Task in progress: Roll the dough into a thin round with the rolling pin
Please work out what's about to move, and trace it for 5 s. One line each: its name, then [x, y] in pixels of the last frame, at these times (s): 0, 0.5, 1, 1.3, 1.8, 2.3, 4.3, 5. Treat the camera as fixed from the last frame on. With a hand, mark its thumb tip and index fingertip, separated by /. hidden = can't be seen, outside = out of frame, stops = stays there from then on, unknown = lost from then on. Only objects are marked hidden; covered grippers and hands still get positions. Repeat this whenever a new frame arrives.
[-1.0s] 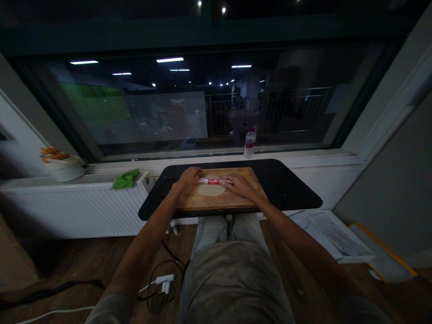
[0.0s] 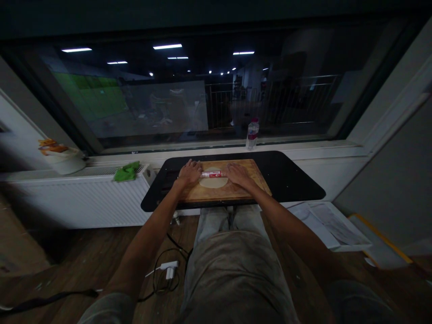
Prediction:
wooden rolling pin with red label: [213, 175] [213, 177] [214, 179] [214, 179] [215, 183] [216, 184] [214, 175] [215, 183]
left hand: [200, 171]/[203, 166] [199, 172]/[200, 171] [200, 177]/[199, 171] [201, 181]/[201, 172] [202, 185]/[203, 178] [202, 187]/[204, 180] [207, 169]/[201, 164] [200, 181]/[198, 172]
right hand: [226, 170]/[225, 171] [225, 169]/[226, 173] [227, 172]/[226, 173] [227, 172]/[226, 170] [230, 178]/[228, 172] [232, 184]/[231, 175] [228, 167]/[229, 168] [230, 181]/[230, 173]

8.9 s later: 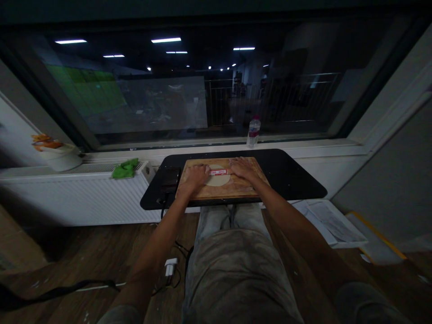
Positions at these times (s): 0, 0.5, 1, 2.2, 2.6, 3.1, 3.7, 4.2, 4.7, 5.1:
wooden rolling pin with red label: [218, 172] [219, 172] [220, 174] [219, 179] [218, 180] [217, 180] [217, 183] [215, 175] [215, 172] [215, 168]
left hand: [208, 170]/[206, 170] [208, 169]/[206, 171] [208, 168]/[205, 172] [209, 169]/[206, 172] [208, 170]/[207, 172] [204, 175]/[206, 173] [203, 179]/[205, 176] [205, 170]/[205, 167] [204, 165]/[203, 163] [203, 164]/[204, 162]
right hand: [231, 165]/[229, 163] [231, 167]/[229, 163] [233, 169]/[235, 171] [232, 185]/[229, 174] [232, 186]/[229, 175] [233, 184]/[227, 176] [233, 188]/[226, 179] [226, 169]/[226, 170] [225, 163]/[225, 165] [222, 169]/[220, 164]

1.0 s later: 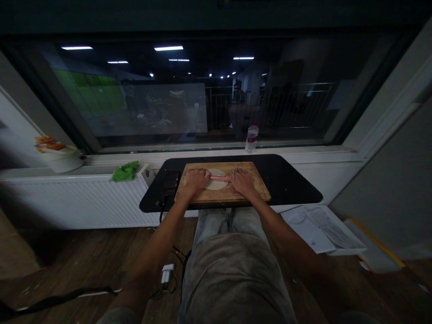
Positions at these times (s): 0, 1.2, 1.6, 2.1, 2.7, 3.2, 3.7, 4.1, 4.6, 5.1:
wooden rolling pin with red label: [219, 178] [218, 182] [217, 183] [216, 184] [216, 187] [214, 179] [214, 176] [214, 171] [218, 159] [219, 158]
left hand: [208, 172]/[204, 176] [208, 172]/[205, 175] [207, 174]/[206, 176] [203, 179]/[205, 177] [202, 183]/[205, 179] [204, 174]/[204, 171] [203, 169]/[202, 167] [202, 168]/[203, 165] [220, 189]/[219, 177] [217, 184]/[212, 171]
right hand: [232, 173]/[233, 175] [230, 189]/[228, 178] [231, 190]/[228, 179] [231, 188]/[226, 180] [231, 191]/[225, 183] [225, 173]/[225, 174] [224, 167]/[224, 169] [221, 172]/[219, 168] [227, 166]/[227, 162] [228, 165]/[228, 162]

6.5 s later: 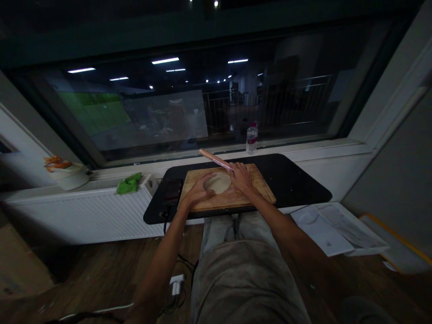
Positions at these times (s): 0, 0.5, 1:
wooden rolling pin with red label: [220, 162] [220, 163] [217, 176]
left hand: [215, 189]/[216, 175] [219, 190]/[215, 175] [201, 174]/[203, 170]
right hand: [230, 168]/[229, 166] [230, 169]/[228, 164] [225, 174]/[222, 174]

